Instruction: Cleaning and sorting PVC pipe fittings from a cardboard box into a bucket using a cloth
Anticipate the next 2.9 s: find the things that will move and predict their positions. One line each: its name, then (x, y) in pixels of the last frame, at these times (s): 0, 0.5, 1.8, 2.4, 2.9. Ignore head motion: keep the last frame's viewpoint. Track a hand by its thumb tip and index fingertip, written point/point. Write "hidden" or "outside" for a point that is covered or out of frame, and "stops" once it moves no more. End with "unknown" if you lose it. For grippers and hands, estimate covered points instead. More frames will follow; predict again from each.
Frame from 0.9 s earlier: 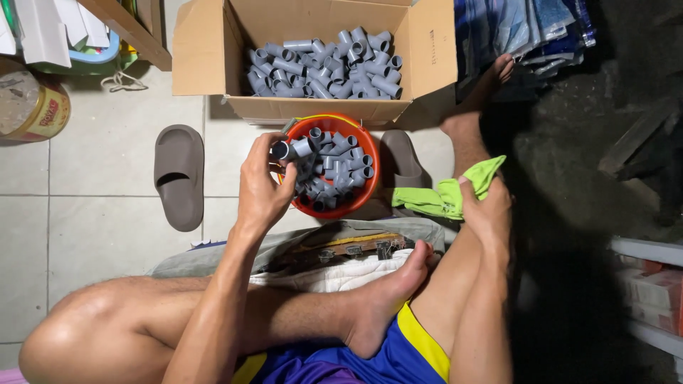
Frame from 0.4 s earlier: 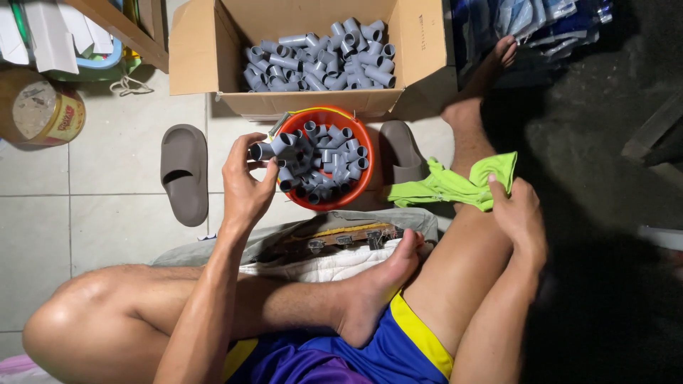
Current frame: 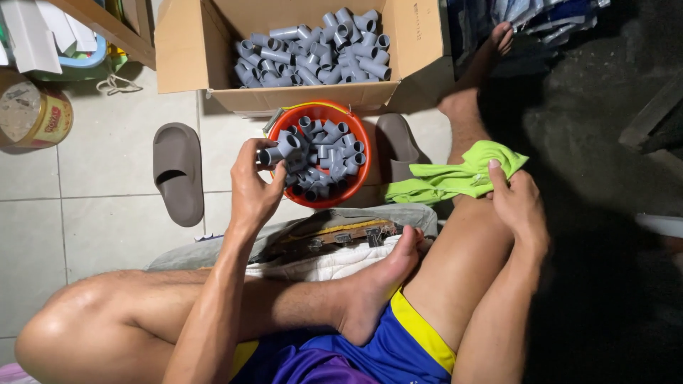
gray PVC tee fitting: (277, 151) (309, 135) hidden hidden hidden
lime green cloth: (461, 176) (446, 172) (446, 172) (441, 173) (437, 174)
left hand: (282, 163)/(273, 142) (309, 147)/(314, 126) (327, 118)/(328, 103) (306, 69)/(307, 51) (304, 74)/(305, 61)
right hand: (491, 163)/(492, 191) (473, 165)/(491, 186) (470, 168)/(478, 188) (466, 171)/(474, 181) (460, 175)/(469, 182)

